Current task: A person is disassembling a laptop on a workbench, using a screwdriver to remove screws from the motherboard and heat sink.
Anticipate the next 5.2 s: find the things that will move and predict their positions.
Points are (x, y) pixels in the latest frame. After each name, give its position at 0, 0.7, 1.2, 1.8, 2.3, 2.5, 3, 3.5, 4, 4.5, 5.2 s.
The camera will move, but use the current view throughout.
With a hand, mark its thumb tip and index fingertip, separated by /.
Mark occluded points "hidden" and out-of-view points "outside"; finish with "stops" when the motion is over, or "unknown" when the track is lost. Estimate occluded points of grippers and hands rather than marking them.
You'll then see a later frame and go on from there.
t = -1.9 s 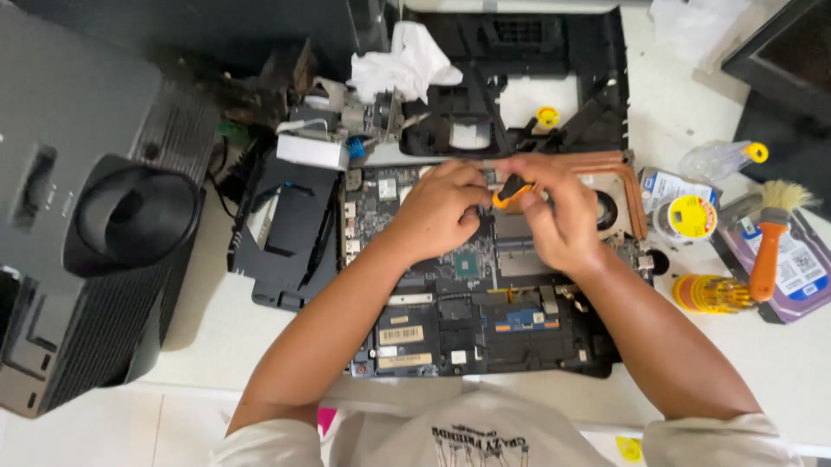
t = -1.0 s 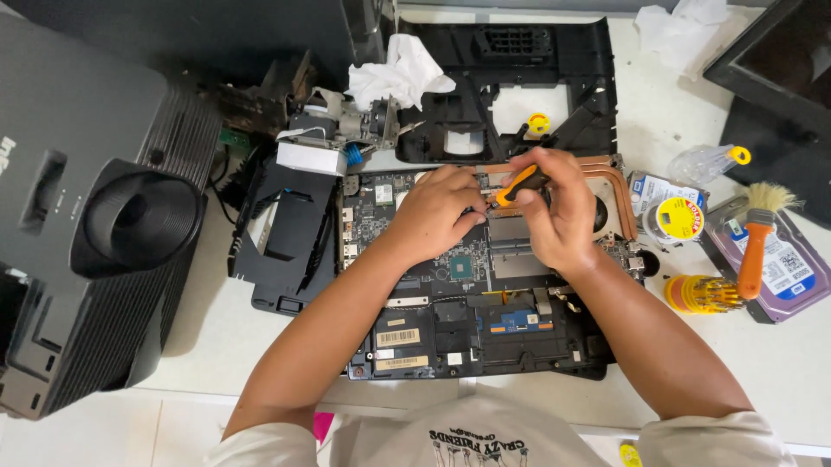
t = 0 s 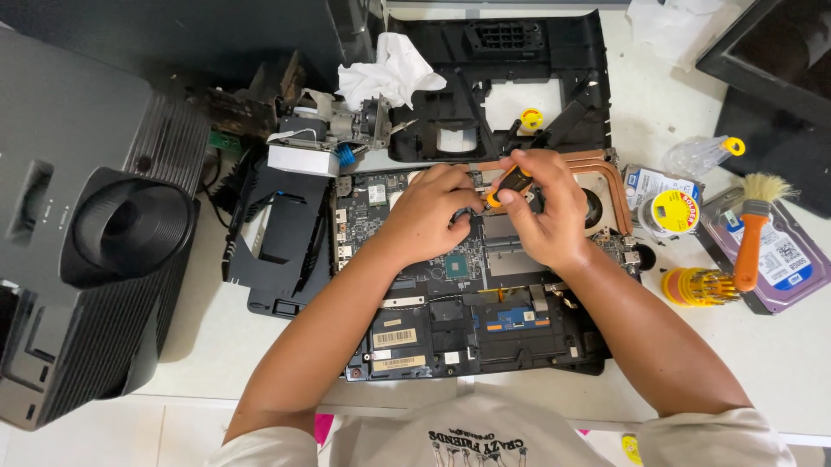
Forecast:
orange and black screwdriver: (508, 187) (514, 183) (514, 184) (529, 169) (507, 175) (504, 171) (504, 172) (494, 176) (488, 147) (486, 157) (479, 164)
left hand: (466, 216)/(472, 211) (470, 218)/(473, 215) (474, 213)/(472, 210) (497, 242)/(505, 240) (457, 198)/(468, 192) (457, 196)/(466, 187) (456, 198)/(465, 193) stops
right hand: (507, 189)/(517, 153) (512, 183)/(523, 148) (511, 184)/(522, 150) (533, 168)/(551, 131) (505, 180)/(523, 147) (503, 176)/(520, 150) (505, 177)/(521, 153) (489, 180)/(501, 152) (478, 158)/(487, 116) (475, 156)/(486, 128) (470, 167)/(476, 137)

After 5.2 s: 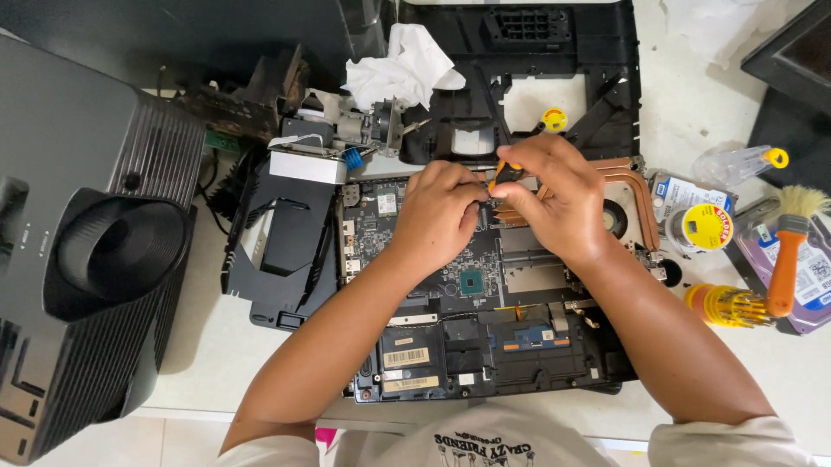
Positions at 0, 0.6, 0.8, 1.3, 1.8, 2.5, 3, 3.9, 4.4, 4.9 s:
left hand: (475, 208)/(483, 202) (474, 206)/(483, 195) (473, 207)/(483, 195) (473, 206)/(483, 194) (472, 207)/(483, 197) (472, 207)/(482, 201) (472, 208)/(484, 189) (490, 198)/(490, 200) (510, 198)/(513, 185) (507, 201)/(505, 182)
right hand: (491, 178)/(501, 146) (491, 175)/(491, 152) (490, 171)/(487, 149) (488, 179)/(496, 151) (494, 171)/(496, 149) (496, 181)/(495, 149) (494, 179)/(498, 155) (503, 181)/(483, 166) (499, 181)/(489, 154) (503, 185)/(503, 147)

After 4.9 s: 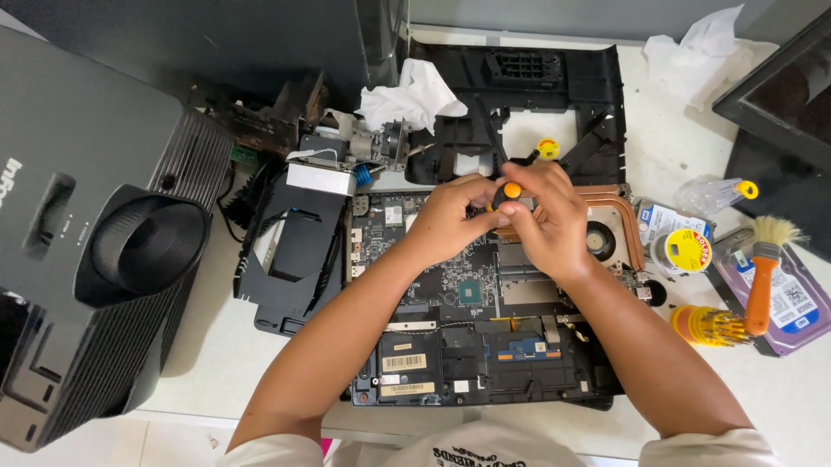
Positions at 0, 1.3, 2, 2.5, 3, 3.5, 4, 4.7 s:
left hand: (508, 218)/(506, 200) (502, 210)/(507, 194) (510, 218)/(512, 203) (507, 216)/(504, 197) (501, 207)/(511, 193) (505, 212)/(500, 199) (501, 212)/(501, 198) (489, 211)/(503, 196)
right hand: (505, 201)/(506, 167) (505, 204)/(505, 176) (498, 209)/(501, 189) (501, 214)/(509, 191) (513, 197)/(516, 162) (497, 205)/(512, 169) stops

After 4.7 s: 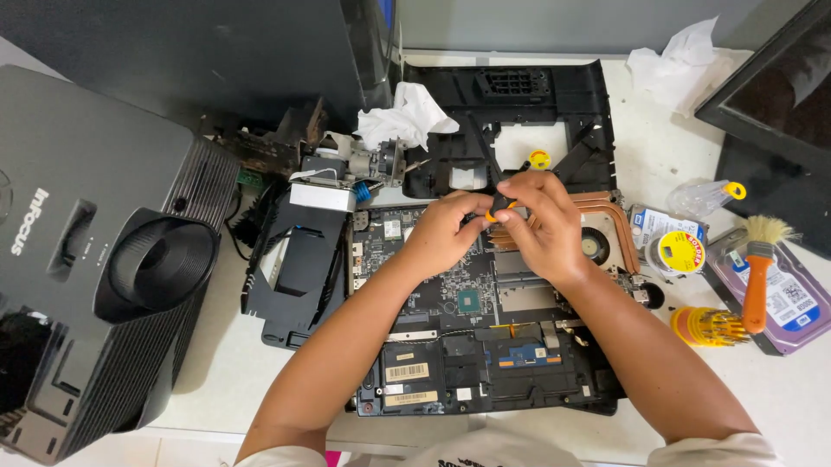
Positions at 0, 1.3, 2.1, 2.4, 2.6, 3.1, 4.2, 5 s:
left hand: (485, 220)/(497, 205) (496, 224)/(499, 207) (500, 219)/(497, 205) (491, 215)/(505, 202) (499, 220)/(504, 203) stops

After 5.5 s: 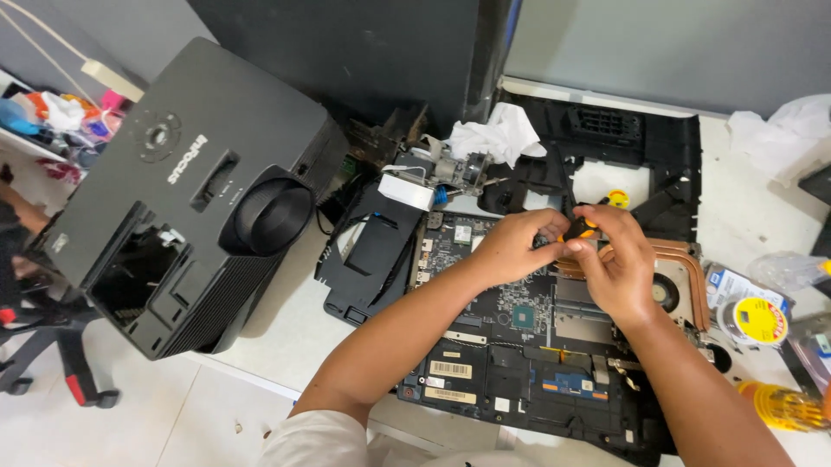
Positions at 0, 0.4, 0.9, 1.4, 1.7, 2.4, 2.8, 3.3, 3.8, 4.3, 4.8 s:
left hand: (571, 248)/(569, 230) (544, 235)/(570, 227) (544, 253)/(551, 246) (546, 250)/(547, 247) (549, 250)/(546, 247) (549, 253)/(547, 247) (553, 255)/(553, 246) (549, 250)/(550, 246) stops
right hand: (570, 237)/(583, 208) (590, 228)/(590, 201) (598, 227)/(603, 198) (597, 228)/(596, 201) (570, 238)/(584, 210) (572, 236)/(594, 202) (587, 232)/(603, 198) (569, 233)/(584, 201) (581, 231)/(584, 205) (599, 232)/(589, 213) (576, 237)/(586, 214)

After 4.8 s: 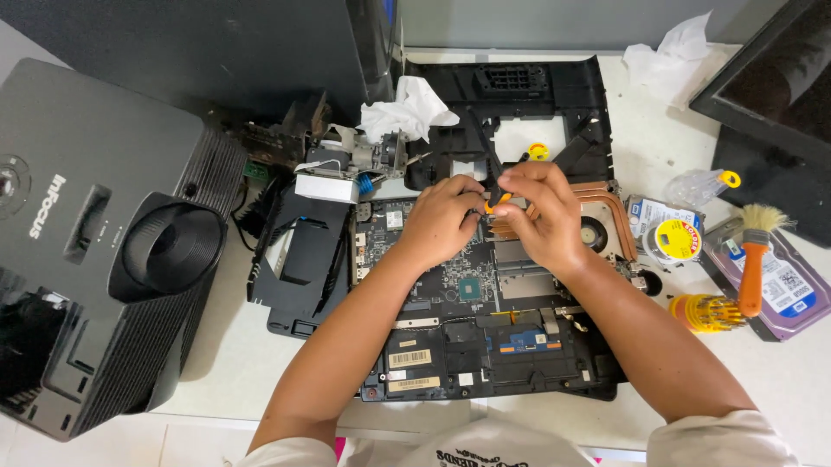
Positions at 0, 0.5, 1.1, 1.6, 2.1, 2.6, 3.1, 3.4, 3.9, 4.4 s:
orange and black screwdriver: (497, 200) (494, 196) (505, 190) (505, 191) (502, 190) (501, 188) (505, 190) (502, 195) (540, 177) (556, 152)
left hand: (476, 216)/(480, 217) (477, 216)/(482, 215) (478, 216)/(479, 216) (481, 219)/(482, 215) (483, 219)/(478, 214) (477, 219)/(480, 215) (479, 218)/(478, 215) (482, 220)/(477, 216) (485, 212)/(479, 210) (517, 301)/(509, 303)
right hand: (497, 201)/(501, 177) (497, 202)/(499, 176) (518, 189)/(510, 165) (517, 187)/(509, 162) (512, 190)/(506, 161) (498, 198)/(505, 161) (511, 193)/(508, 164) (497, 198)/(500, 168) (552, 181)/(568, 140) (564, 152)/(583, 119)

